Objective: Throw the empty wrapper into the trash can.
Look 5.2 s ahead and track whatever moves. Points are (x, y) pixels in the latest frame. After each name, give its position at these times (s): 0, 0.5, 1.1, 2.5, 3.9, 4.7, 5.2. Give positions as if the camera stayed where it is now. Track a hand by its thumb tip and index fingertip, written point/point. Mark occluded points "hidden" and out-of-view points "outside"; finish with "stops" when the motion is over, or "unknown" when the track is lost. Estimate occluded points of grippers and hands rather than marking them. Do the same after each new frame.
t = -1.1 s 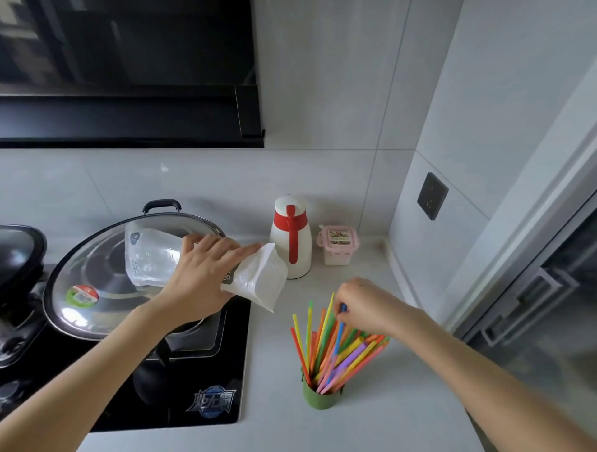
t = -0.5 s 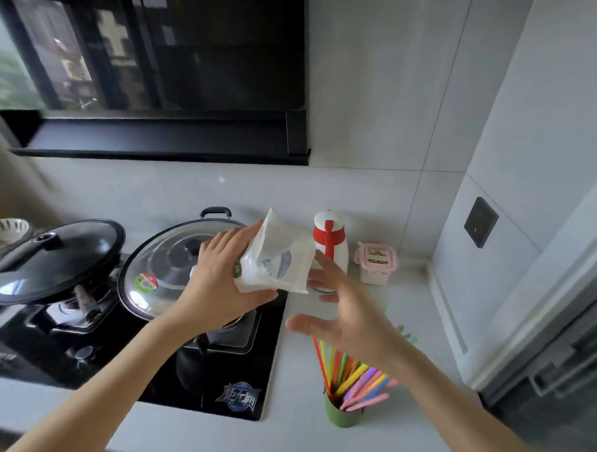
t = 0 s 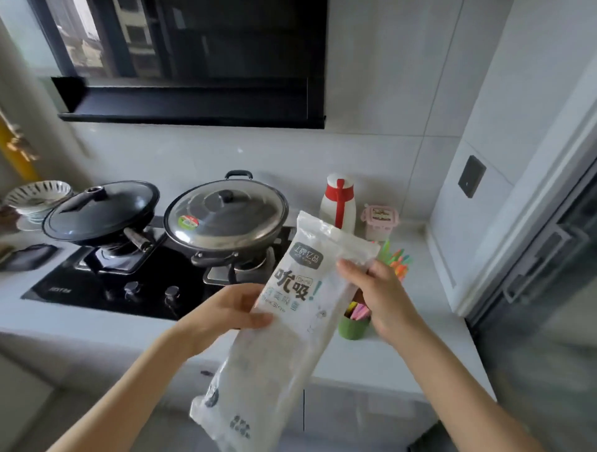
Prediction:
white plastic straw wrapper: (282, 331) outside outside outside outside outside hidden
left hand: (277, 320)/(285, 295) outside/(309, 447) outside outside outside outside outside
right hand: (335, 263)/(330, 268) outside outside outside outside outside outside

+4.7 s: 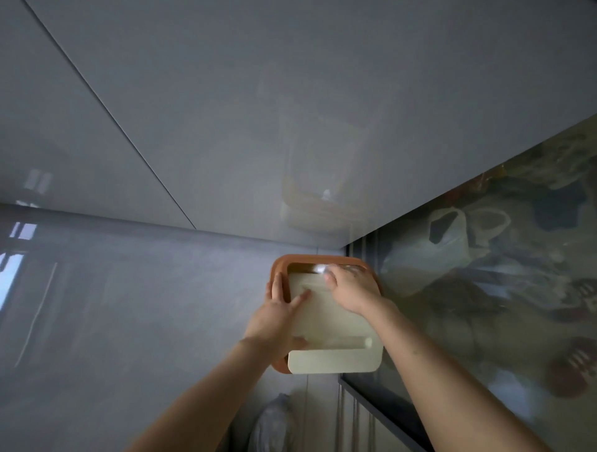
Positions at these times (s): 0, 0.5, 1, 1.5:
cream swing-lid trash can with orange rim: (326, 315) (331, 333) (335, 319) (334, 289)
left hand: (309, 337)/(309, 282) (292, 361)/(310, 305) (304, 353)/(310, 292) (306, 309)/(304, 257)
right hand: (329, 271)/(330, 273) (344, 302)/(341, 308) (356, 282)/(354, 276) (372, 289)/(372, 264)

